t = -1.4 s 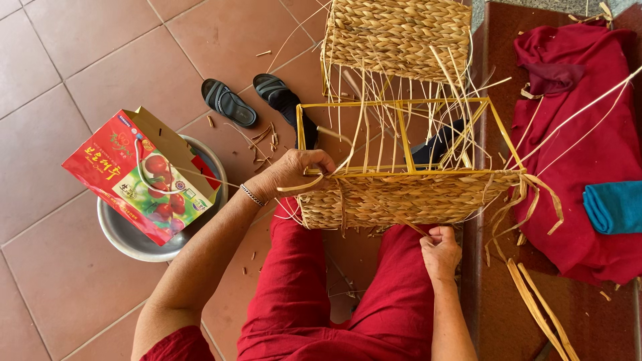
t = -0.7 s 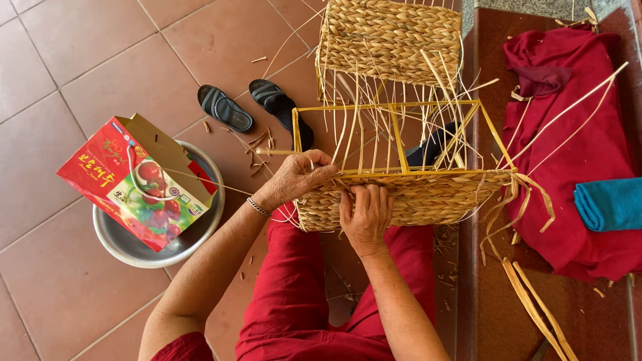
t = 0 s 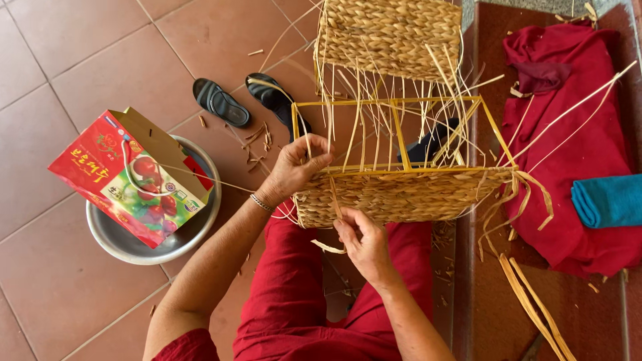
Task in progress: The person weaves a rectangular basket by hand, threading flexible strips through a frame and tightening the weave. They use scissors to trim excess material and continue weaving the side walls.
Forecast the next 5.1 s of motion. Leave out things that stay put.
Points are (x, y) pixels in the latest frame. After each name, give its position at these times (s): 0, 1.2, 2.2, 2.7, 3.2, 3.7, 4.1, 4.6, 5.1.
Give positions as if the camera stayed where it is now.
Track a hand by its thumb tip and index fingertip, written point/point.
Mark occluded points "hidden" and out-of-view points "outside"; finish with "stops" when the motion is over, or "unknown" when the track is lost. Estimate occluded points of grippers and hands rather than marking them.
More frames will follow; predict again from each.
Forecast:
flat tan weaving strip: (338, 211) (372, 233) (363, 233) (337, 163) (321, 165) (321, 167) (342, 169) (325, 170) (338, 183)
left hand: (328, 159)/(330, 154) (305, 157)/(324, 146) (336, 176)/(336, 137) (331, 155)/(334, 149) (331, 168)/(333, 161) (327, 174)/(330, 165) (329, 172)/(326, 167) (330, 172)/(335, 165) (324, 175)/(327, 165)
right hand: (338, 225)/(340, 211) (385, 257)/(387, 252) (365, 206)/(363, 223) (328, 189)/(338, 183) (326, 190)/(326, 185) (333, 191)/(334, 179) (330, 195)/(333, 181) (332, 183)/(336, 181) (317, 212)/(322, 219)

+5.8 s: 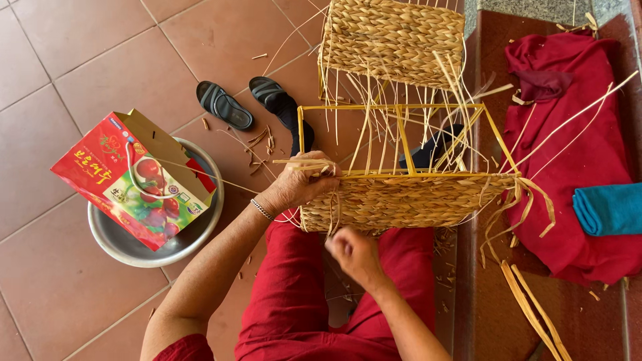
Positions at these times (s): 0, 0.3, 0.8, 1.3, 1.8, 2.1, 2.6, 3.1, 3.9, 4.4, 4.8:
flat tan weaving strip: (334, 211) (336, 194) (354, 223) (411, 214) (425, 232) (452, 219) (394, 213) (358, 206) (335, 175) stops
left hand: (334, 184)/(336, 175) (335, 181)/(332, 174) (336, 181)/(329, 174) (325, 165)/(334, 164) (325, 146)/(334, 150) (324, 146)/(332, 149) (343, 150)/(346, 139) (347, 170)/(355, 158) (332, 171)/(340, 166) (328, 164)/(340, 160) (330, 166)/(344, 156)
right hand: (327, 246)/(336, 246) (335, 197)/(343, 197) (350, 223)/(352, 221) (413, 220)/(421, 213) (468, 269)/(460, 258) (502, 242)/(488, 224) (428, 193)/(399, 197) (370, 164)/(351, 195) (349, 201)/(345, 183) (349, 192)/(347, 181) (341, 184)/(346, 187)

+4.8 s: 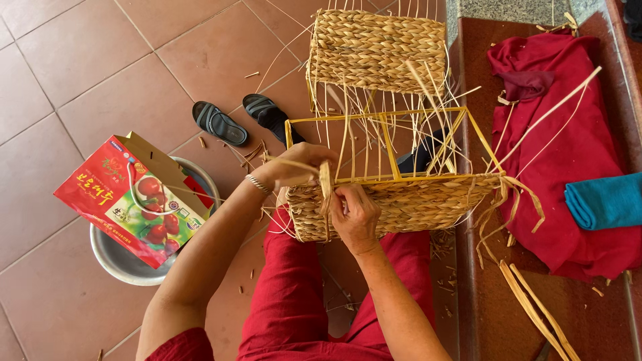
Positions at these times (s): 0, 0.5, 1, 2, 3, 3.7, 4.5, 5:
flat tan weaving strip: (326, 183) (342, 207) (348, 221) (372, 224) (346, 200) (341, 175) (338, 178) (327, 179)
left hand: (322, 176)/(336, 165) (325, 185)/(322, 176) (329, 190)/(329, 179) (327, 189)/(328, 184) (332, 170)/(339, 162) (333, 178)/(332, 175) (329, 181)/(327, 181) (338, 184)/(341, 179)
right hand: (334, 192)/(338, 195) (353, 239)/(354, 235) (351, 253)/(364, 242) (373, 223)/(371, 216) (357, 171)/(346, 198) (346, 207)/(347, 189) (344, 208)/(343, 192) (342, 194)/(350, 191)

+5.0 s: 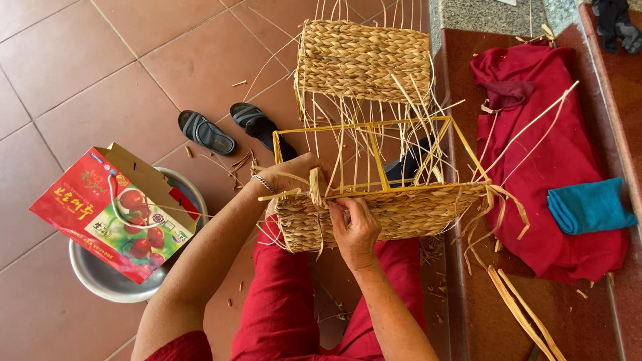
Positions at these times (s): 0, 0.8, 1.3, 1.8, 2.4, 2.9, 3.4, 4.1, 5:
flat tan weaving strip: (316, 189) (322, 206) (363, 221) (348, 204) (346, 205) (355, 221) (373, 234) (344, 183) (333, 186)
left hand: (327, 194)/(330, 188) (298, 193)/(313, 183) (320, 203)/(325, 192) (329, 189)/(326, 183) (327, 184)/(318, 183) (314, 197)/(333, 173) (281, 139)/(322, 148) (327, 175)/(324, 172) (325, 186)/(322, 178)
right hand: (332, 203)/(339, 201) (350, 214)/(354, 218) (385, 245)/(390, 246) (349, 214)/(361, 204) (357, 211)/(364, 217) (368, 236)/(367, 236) (386, 228)/(375, 238) (361, 187)/(348, 195) (340, 212)/(340, 203)

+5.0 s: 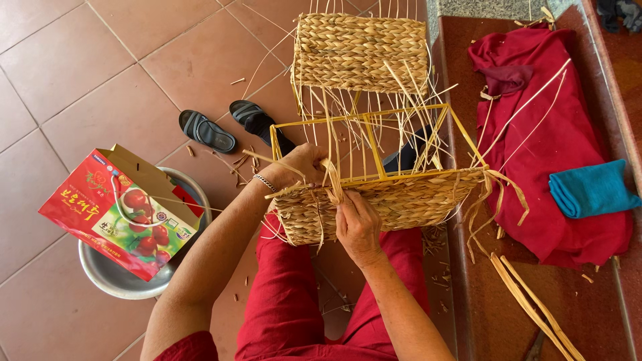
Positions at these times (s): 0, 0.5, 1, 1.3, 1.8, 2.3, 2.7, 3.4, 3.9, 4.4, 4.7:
flat tan weaving strip: (333, 178) (335, 178) (343, 192) (339, 201) (356, 212) (341, 201) (376, 215) (401, 198) (402, 191) (343, 196) (346, 197)
left hand: (325, 179)/(322, 171) (320, 173)/(321, 173) (302, 179)/(313, 170) (318, 193)/(323, 177) (323, 193)/(319, 180) (322, 192)/(323, 180) (313, 196)/(327, 171) (321, 155)/(329, 176) (325, 164)/(334, 171) (330, 173)/(333, 163) (331, 175)/(333, 168)
right hand: (340, 204)/(340, 195) (340, 197)/(341, 186) (336, 204)/(340, 199) (347, 232)/(346, 225) (375, 237)/(385, 227) (338, 212)/(348, 212) (380, 218)/(379, 213) (415, 202)/(401, 194) (420, 189)/(413, 174) (341, 174)/(338, 188) (348, 174)/(341, 187)

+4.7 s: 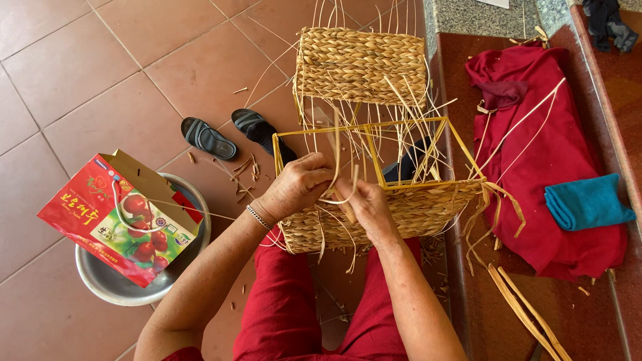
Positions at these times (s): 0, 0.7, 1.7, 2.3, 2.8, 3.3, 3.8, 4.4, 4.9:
flat tan weaving strip: (345, 206) (337, 179) (334, 180) (334, 192) (331, 185) (334, 183) (340, 185) (335, 206) (337, 218)
left hand: (332, 183)/(334, 177) (340, 184)/(342, 176) (329, 186)/(331, 184) (328, 183)/(330, 180) (334, 188)/(343, 176) (335, 187)/(340, 177) (336, 186)/(334, 184) (307, 208)/(318, 170) (323, 202)/(320, 189)
right hand: (348, 183)/(340, 196) (347, 210)/(347, 196) (343, 215)/(339, 198) (341, 213)/(342, 195) (335, 200)/(340, 197) (336, 200)/(343, 198) (339, 202)/(342, 200) (343, 237)/(342, 230) (344, 256)/(354, 242)

